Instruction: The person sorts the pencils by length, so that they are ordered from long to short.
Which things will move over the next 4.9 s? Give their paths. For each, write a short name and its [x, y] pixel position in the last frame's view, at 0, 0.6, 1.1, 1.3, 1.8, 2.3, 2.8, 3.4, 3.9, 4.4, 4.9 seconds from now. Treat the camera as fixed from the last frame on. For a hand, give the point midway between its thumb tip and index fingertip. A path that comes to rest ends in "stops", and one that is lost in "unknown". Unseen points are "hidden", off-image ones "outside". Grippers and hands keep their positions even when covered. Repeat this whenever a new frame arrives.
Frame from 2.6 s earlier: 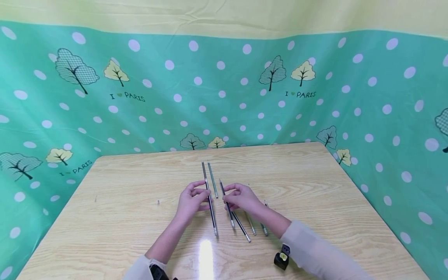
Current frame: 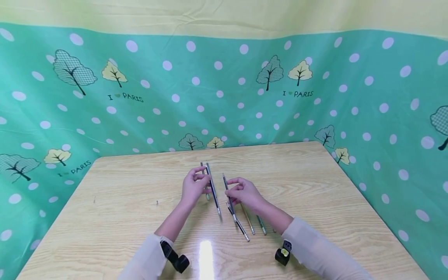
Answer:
black striped pencil: [214, 192] [218, 185] [221, 179] [220, 177] [220, 176] [221, 176] [222, 177] [223, 178] stops
dark gray pencil: [230, 198] [230, 197] [232, 195] [233, 195] [234, 194] [236, 192] [238, 190] [240, 187] [242, 185] [245, 183] [246, 178]
left hand: [206, 172] [210, 166] [214, 161] [213, 160] [212, 161] [214, 161] [215, 162] [217, 163] [217, 165] [219, 168] [220, 169]
right hand: [223, 189] [224, 188] [226, 186] [227, 186] [228, 185] [230, 183] [232, 181] [235, 179] [237, 177] [239, 175] [241, 170]

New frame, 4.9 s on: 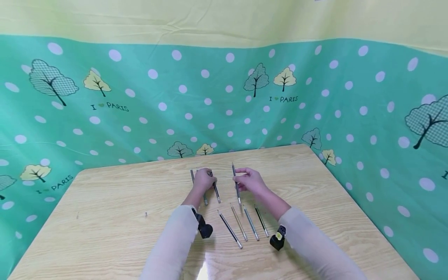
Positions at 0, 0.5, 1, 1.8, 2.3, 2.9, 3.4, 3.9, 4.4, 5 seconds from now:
dark gray pencil: [237, 184] [234, 180] [231, 181] [227, 181] [225, 182] stops
right hand: [231, 176] [229, 172] [226, 172] [222, 172] [221, 174] [220, 175] [219, 175] stops

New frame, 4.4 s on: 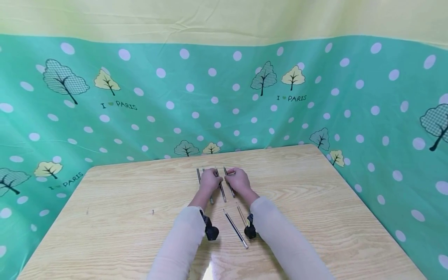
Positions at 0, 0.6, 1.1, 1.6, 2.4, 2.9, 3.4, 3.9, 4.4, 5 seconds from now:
left hand: [216, 175] [217, 175] [217, 175] [217, 174] [220, 173] [220, 179] [221, 190] [222, 206] [223, 219] [226, 220]
right hand: [223, 176] [223, 176] [223, 176] [224, 175] [233, 174] [237, 178] [239, 185] [238, 196] [239, 208] [238, 213]

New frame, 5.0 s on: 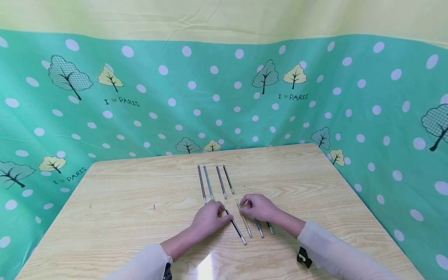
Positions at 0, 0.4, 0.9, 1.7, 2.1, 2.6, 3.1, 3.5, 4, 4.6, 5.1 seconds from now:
dark blue pencil: [234, 225] [233, 224] [225, 224] [221, 224] [223, 222] [223, 219] [222, 215] [222, 212] [225, 211] stops
gold pencil: [244, 219] [244, 219] [244, 219] [244, 219] [244, 219] [243, 217] [243, 217] [241, 212] [237, 208] stops
left hand: [226, 216] [227, 215] [222, 214] [221, 212] [222, 210] [221, 204] [218, 201] [218, 198] [220, 198] [222, 195] [220, 193]
right hand: [238, 210] [237, 211] [237, 210] [236, 211] [235, 212] [235, 212] [234, 211] [233, 203] [230, 200] [230, 198] [230, 195]

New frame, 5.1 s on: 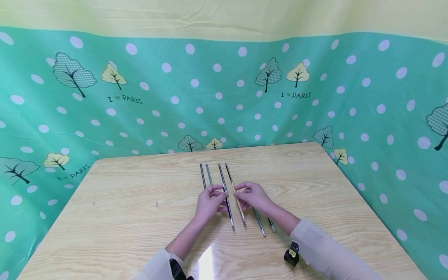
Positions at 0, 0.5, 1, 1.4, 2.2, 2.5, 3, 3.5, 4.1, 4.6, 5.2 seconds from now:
dark blue pencil: [229, 207] [230, 204] [232, 199] [233, 187] [239, 181] [239, 178] stops
gold pencil: [239, 204] [241, 203] [243, 200] [247, 197] [252, 191] [252, 190] [254, 189] [255, 188] stops
left hand: [223, 192] [223, 189] [225, 181] [228, 173] [233, 166] [233, 164] [233, 162] [233, 163] [234, 163] stops
right hand: [232, 194] [234, 192] [236, 190] [240, 188] [246, 182] [247, 180] [248, 179] [249, 178] [250, 177] stops

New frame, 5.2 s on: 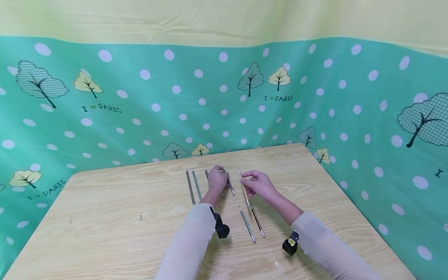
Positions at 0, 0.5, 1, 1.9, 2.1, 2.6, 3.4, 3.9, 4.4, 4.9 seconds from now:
gold pencil: [244, 191] [246, 187] [245, 184] [244, 180] [244, 179] [242, 179] [239, 180] stops
right hand: [239, 180] [240, 175] [239, 171] [238, 169] [238, 169] [235, 169] [233, 170] [232, 171] stops

